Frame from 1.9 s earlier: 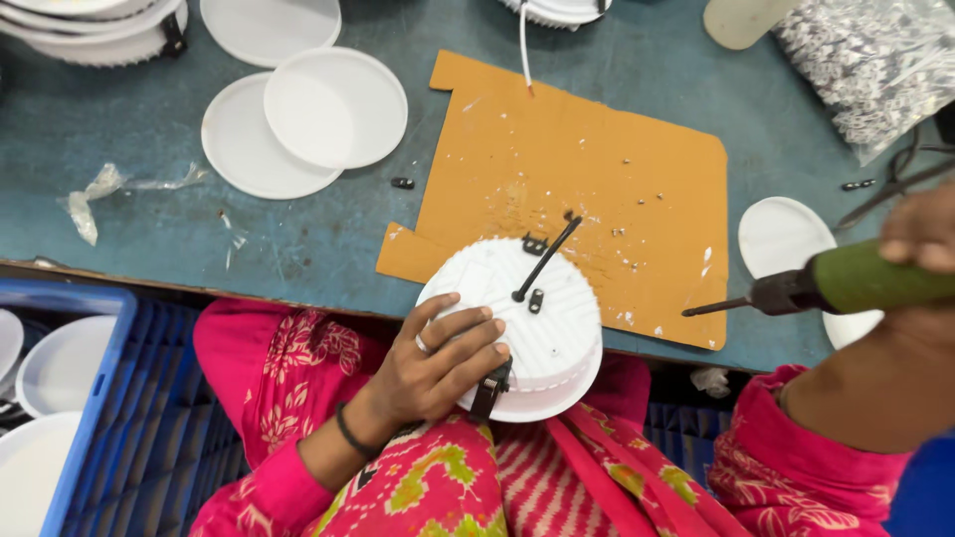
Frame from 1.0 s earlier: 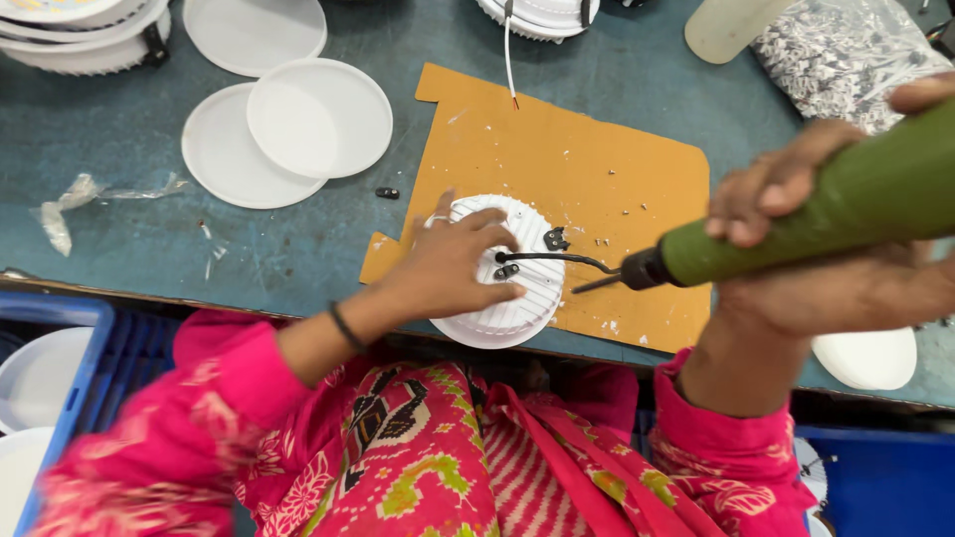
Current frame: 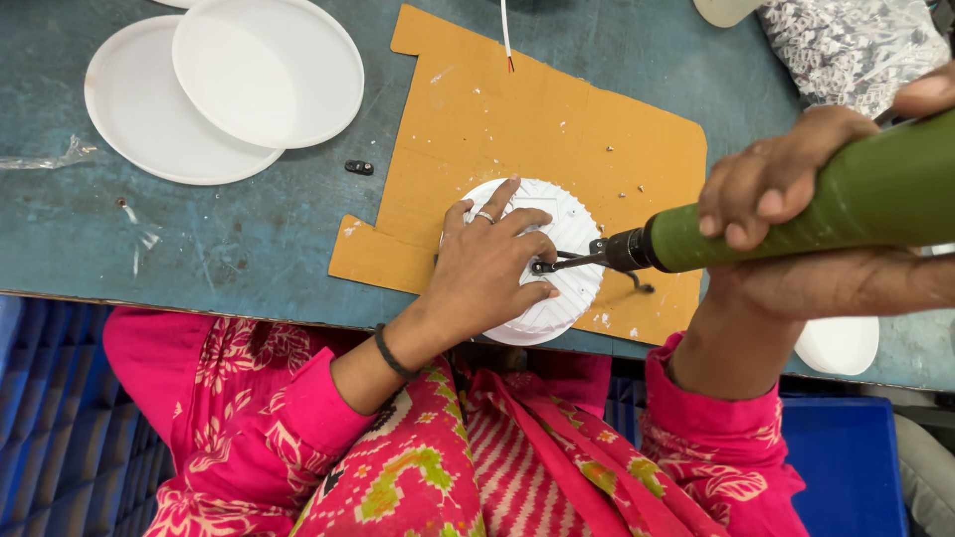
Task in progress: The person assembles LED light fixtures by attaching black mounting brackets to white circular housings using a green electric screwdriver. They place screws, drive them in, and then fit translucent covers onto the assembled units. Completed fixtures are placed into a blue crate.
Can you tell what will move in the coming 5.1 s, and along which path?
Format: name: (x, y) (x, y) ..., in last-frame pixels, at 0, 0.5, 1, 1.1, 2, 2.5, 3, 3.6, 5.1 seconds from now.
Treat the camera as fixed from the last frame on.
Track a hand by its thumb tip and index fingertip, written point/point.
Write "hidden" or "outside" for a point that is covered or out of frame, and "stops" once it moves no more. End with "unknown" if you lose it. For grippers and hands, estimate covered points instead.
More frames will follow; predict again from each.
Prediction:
green electric screwdriver: (798, 209) (804, 205) (780, 200) (777, 204) (772, 208) (846, 165) (927, 143) stops
left hand: (548, 294)/(542, 265) (552, 285)/(543, 263) (552, 286)/(545, 260) (552, 288)/(545, 263) (554, 290)/(545, 268) (550, 273)/(538, 254) (549, 274)/(543, 260) (527, 288)/(523, 265) (514, 285)/(523, 258)
right hand: outside/(861, 122) outside/(859, 114) outside/(831, 120) outside/(832, 123) outside/(847, 127) (890, 212)/(885, 102) (595, 282)/(605, 247) (581, 321)/(586, 297) (530, 301)/(539, 247)

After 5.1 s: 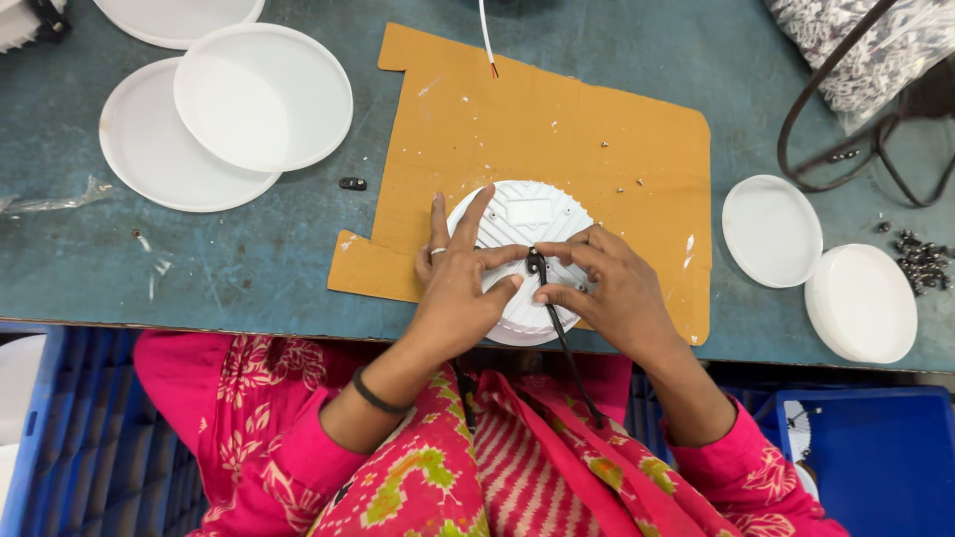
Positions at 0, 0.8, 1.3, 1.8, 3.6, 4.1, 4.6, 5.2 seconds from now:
green electric screwdriver: (928, 97) (928, 97) (928, 97) (928, 97) hidden (801, 202) (789, 215) (773, 208)
left hand: (519, 287)/(527, 260) (521, 283)/(536, 261) (534, 278)/(533, 274) (529, 275)/(529, 275) (542, 274)/(541, 268) stops
right hand: (535, 302)/(540, 247) (539, 308)/(549, 275) (539, 304)/(560, 290) (541, 301)/(558, 291) unknown

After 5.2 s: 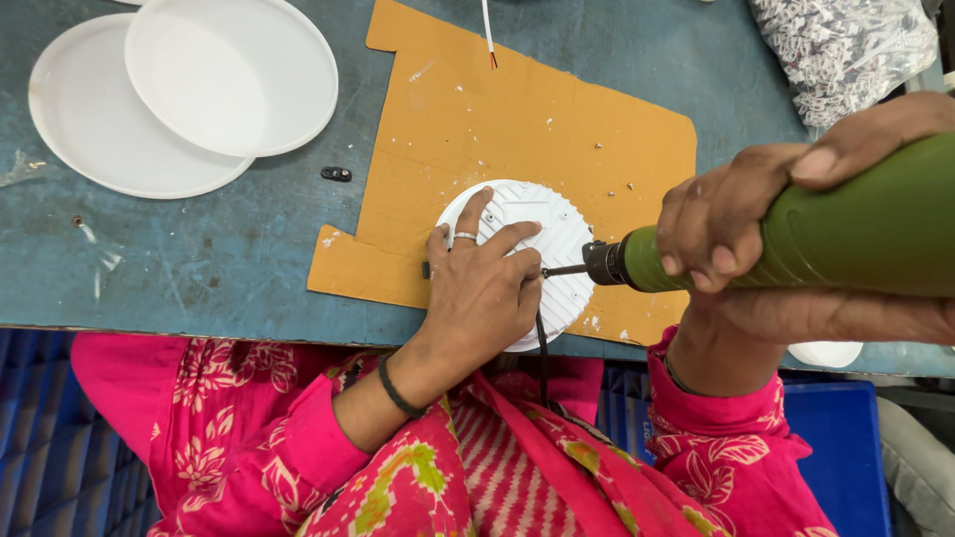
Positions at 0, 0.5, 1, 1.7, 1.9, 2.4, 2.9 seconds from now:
white round light fixture with black cable: (516, 265) (516, 264) (517, 265) (513, 266) (509, 267) (508, 269) (514, 199)
green electric screwdriver: (791, 234) (798, 234) (784, 223) (827, 195) (911, 86) outside outside
left hand: (531, 280)/(527, 275) (542, 302)/(523, 267) (541, 304)/(524, 269) (543, 304)/(529, 263) (528, 381)/(553, 314) (513, 354)/(540, 311) (504, 249)/(472, 173)
right hand: (914, 226)/(797, 208) outside/(879, 159) outside/(846, 153) outside/(850, 154) outside outside (687, 292)/(651, 298)

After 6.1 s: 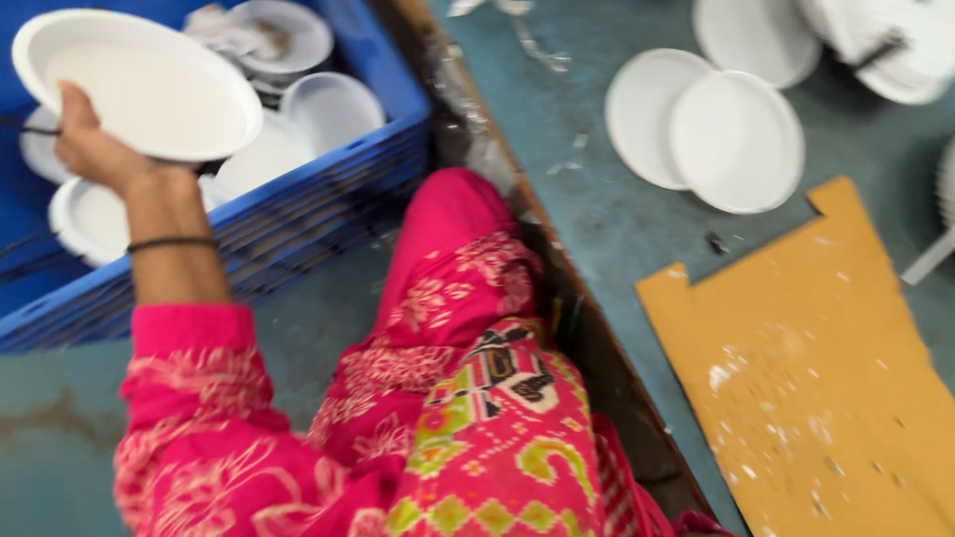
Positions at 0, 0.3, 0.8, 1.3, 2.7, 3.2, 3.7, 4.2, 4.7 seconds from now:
white round light fixture with black cable: (137, 87) outside (110, 79) (415, 207) stops
white round housing with LED board: outside outside outside outside outside outside outside (794, 47) (781, 383)
translucent round cover: outside outside outside outside hidden outside outside outside (720, 458)
left hand: (28, 56)/(57, 36) outside (89, 179)/(63, 163) unknown
right hand: (663, 435)/(691, 416) (617, 415)/(631, 391) (592, 443)/(599, 412) (636, 397)/(638, 389) outside outside outside outside (732, 500)/(763, 487)

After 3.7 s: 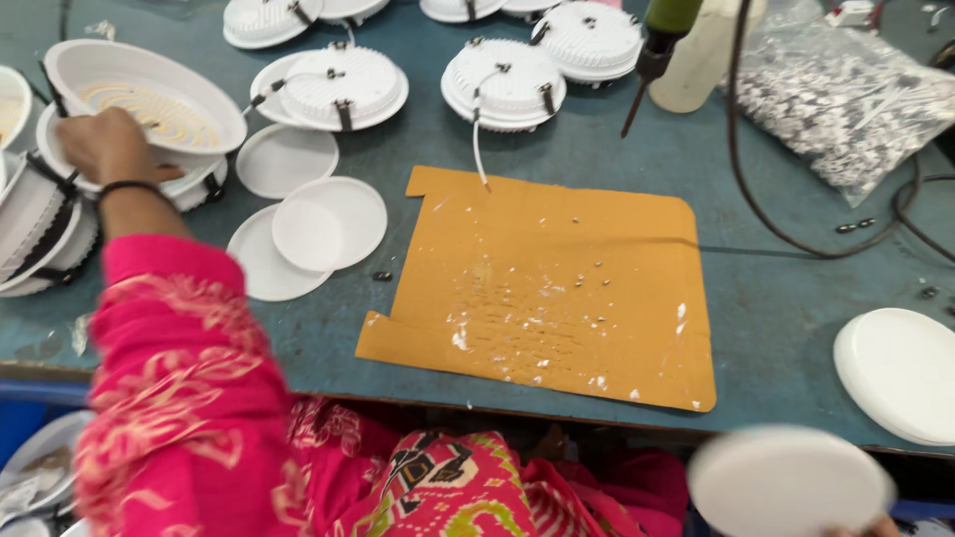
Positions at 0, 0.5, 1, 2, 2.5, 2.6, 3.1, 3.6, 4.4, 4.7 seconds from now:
white round housing with LED board: (145, 98) (285, 166) (520, 290) (532, 288) (484, 269) (484, 269) (484, 269) (484, 269) (484, 269) (501, 271)
translucent round cover: (788, 483) (729, 450) (551, 366) (540, 349) (530, 361) (526, 372) (550, 384) (542, 367) (548, 374) (578, 386)
left hand: (111, 101)/(99, 103) (213, 206)/(229, 140) (461, 290)/(462, 277) (491, 261)/(491, 243) (491, 252)/(517, 224) (526, 295)/(559, 262) (455, 294)/(500, 253) (558, 363)/(546, 266) (459, 362)/(475, 311) (472, 207)/(449, 213)
right hand: (812, 472)/(847, 478) (770, 470)/(777, 426) (619, 368)/(621, 339) (607, 351)/(606, 323) (586, 381)/(595, 364) (579, 387)/(585, 376) (619, 392)/(633, 386) (564, 410)/(561, 395) (611, 385)/(614, 377) (628, 389)/(640, 388)

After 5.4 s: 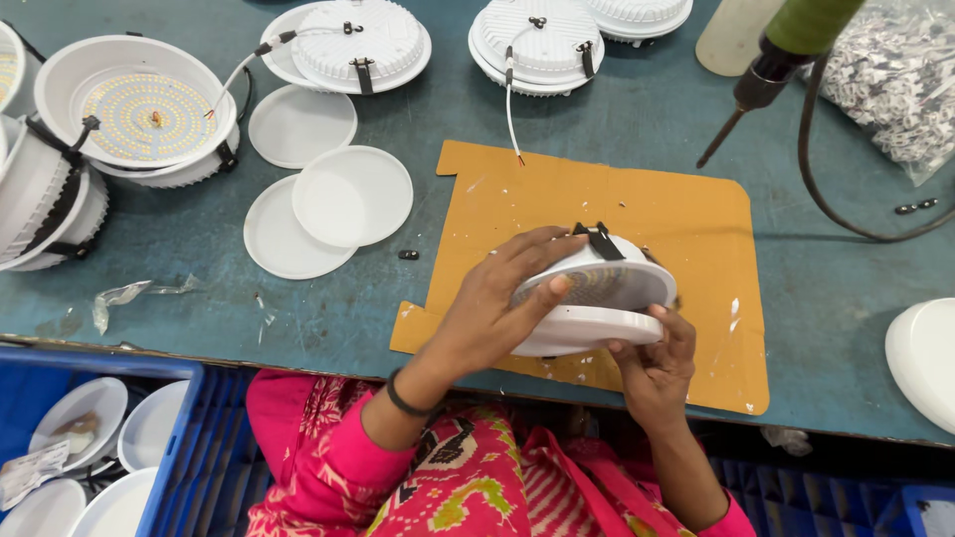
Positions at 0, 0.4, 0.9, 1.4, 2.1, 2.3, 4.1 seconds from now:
white round housing with LED board: (594, 280) (569, 279) (560, 290) (545, 275) (543, 269) (540, 281) (550, 246)
translucent round cover: (582, 328) (562, 321) (558, 308) (544, 273) (543, 267) (539, 283) (555, 254)
left hand: (570, 292)/(577, 233) (560, 329)/(528, 231) (539, 288)/(519, 231) (522, 239)/(511, 205) (519, 228)/(515, 203) (528, 241)/(520, 211) (553, 194)/(541, 134)
right hand: (612, 345)/(653, 310) (620, 334)/(635, 320) (618, 308)/(635, 295) (605, 266)/(619, 260) (571, 294)/(591, 237) (567, 310)/(597, 234) (545, 276)/(529, 252)

